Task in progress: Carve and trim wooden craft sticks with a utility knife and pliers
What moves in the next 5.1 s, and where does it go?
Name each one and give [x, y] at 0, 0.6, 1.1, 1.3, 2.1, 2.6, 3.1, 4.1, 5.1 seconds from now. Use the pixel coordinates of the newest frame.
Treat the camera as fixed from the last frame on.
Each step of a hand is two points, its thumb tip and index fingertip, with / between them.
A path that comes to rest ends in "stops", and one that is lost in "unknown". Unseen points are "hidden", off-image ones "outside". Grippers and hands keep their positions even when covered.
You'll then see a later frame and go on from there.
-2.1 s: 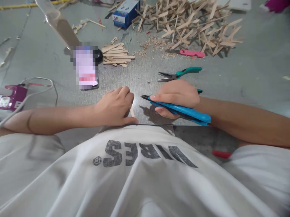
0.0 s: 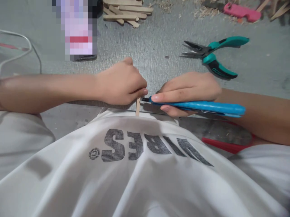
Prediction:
blue utility knife: [194, 106] [190, 110] [189, 112] [189, 111] [189, 112] [193, 119] [194, 124] [193, 129] [189, 135]
wooden craft stick: [138, 104] [138, 105] [138, 105] [138, 104] [138, 104] [140, 108] stops
left hand: [145, 90]/[132, 98] [143, 90]/[130, 97] [146, 90]/[131, 98] [145, 90]/[131, 99] [145, 90]/[130, 96] [148, 96]/[134, 100] stops
right hand: [160, 108]/[147, 104] [158, 109]/[148, 108] [146, 104]/[162, 116] [145, 103]/[158, 115] [151, 107]/[159, 114] [161, 116]/[148, 111] [167, 118]/[150, 113] [172, 117]/[157, 118] [165, 124]/[151, 127]

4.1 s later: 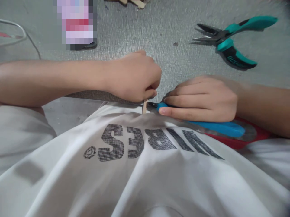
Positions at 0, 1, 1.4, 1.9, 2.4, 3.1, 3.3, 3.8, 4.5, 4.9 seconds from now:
blue utility knife: [201, 124] [196, 130] [199, 132] [203, 134] [202, 134] [250, 89] [230, 89] [227, 90] [212, 101] [191, 121]
wooden craft stick: [145, 105] [145, 103] [145, 105] [146, 107] [146, 107] [149, 89] [150, 89] [151, 90] [153, 90] [152, 87]
left hand: [151, 90]/[137, 96] [152, 90]/[136, 94] [149, 92]/[135, 97] [150, 92]/[137, 97] [151, 92]/[137, 96] [152, 69]/[137, 77] [151, 70]/[137, 81] [152, 70]/[144, 82] [148, 77]/[137, 85] [145, 81]/[133, 88]
right hand: [178, 112]/[162, 113] [170, 118]/[155, 122] [175, 120]/[156, 121] [176, 120]/[158, 121] [177, 121]/[162, 121] [181, 85]/[173, 81] [176, 83]/[164, 81] [174, 83]/[164, 79] [169, 97]/[161, 88] [163, 102]/[158, 105]

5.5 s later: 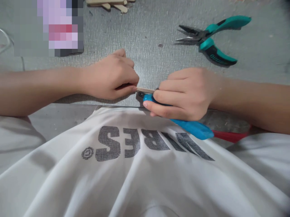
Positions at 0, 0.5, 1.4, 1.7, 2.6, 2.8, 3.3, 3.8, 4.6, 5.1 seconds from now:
blue utility knife: [179, 122] [180, 126] [181, 124] [181, 123] [183, 124] [184, 124] [184, 123] [187, 126] [179, 124] [179, 123]
left hand: [137, 89]/[124, 92] [138, 91]/[121, 92] [137, 93]/[120, 90] [139, 91]/[120, 92] [135, 90]/[119, 91] [138, 89]/[121, 93] [139, 90]/[118, 91] stops
right hand: [149, 110]/[148, 104] [148, 113]/[157, 104] [151, 107]/[162, 105] [152, 108]/[157, 104] [156, 109]/[160, 102] unknown

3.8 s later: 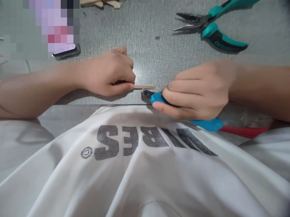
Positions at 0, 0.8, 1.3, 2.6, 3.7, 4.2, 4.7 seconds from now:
blue utility knife: [190, 121] [181, 120] [180, 119] hidden [185, 116] [196, 118] [188, 119]
right hand: [158, 111]/[161, 105] [155, 104]/[148, 104] [155, 104]/[150, 103] unknown

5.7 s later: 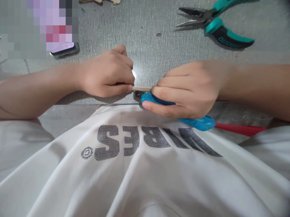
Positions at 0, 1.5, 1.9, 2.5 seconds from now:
blue utility knife: [180, 120] [192, 124] [208, 103] hidden
wooden craft stick: [140, 89] [140, 88] [142, 78] [137, 78]
left hand: [129, 91]/[116, 92] [131, 89]/[116, 91] [133, 78]/[135, 84] [138, 65]/[138, 69]
right hand: [148, 109]/[147, 103] [159, 110]/[157, 108] [175, 97]/[163, 87] unknown

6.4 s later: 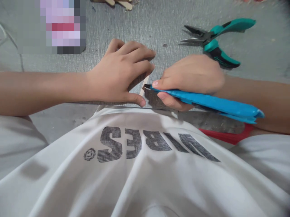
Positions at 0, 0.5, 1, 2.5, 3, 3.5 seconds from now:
blue utility knife: [204, 102] [190, 112] [217, 93] [215, 85] hidden hidden
left hand: [148, 104]/[151, 79] [146, 98]/[145, 80] [148, 100]/[150, 80] [150, 102]/[152, 77] [146, 102]/[153, 78] [145, 101]/[153, 76]
right hand: [160, 95]/[147, 88] [158, 101]/[148, 97] [167, 87]/[155, 81] [157, 86]/[148, 83] unknown

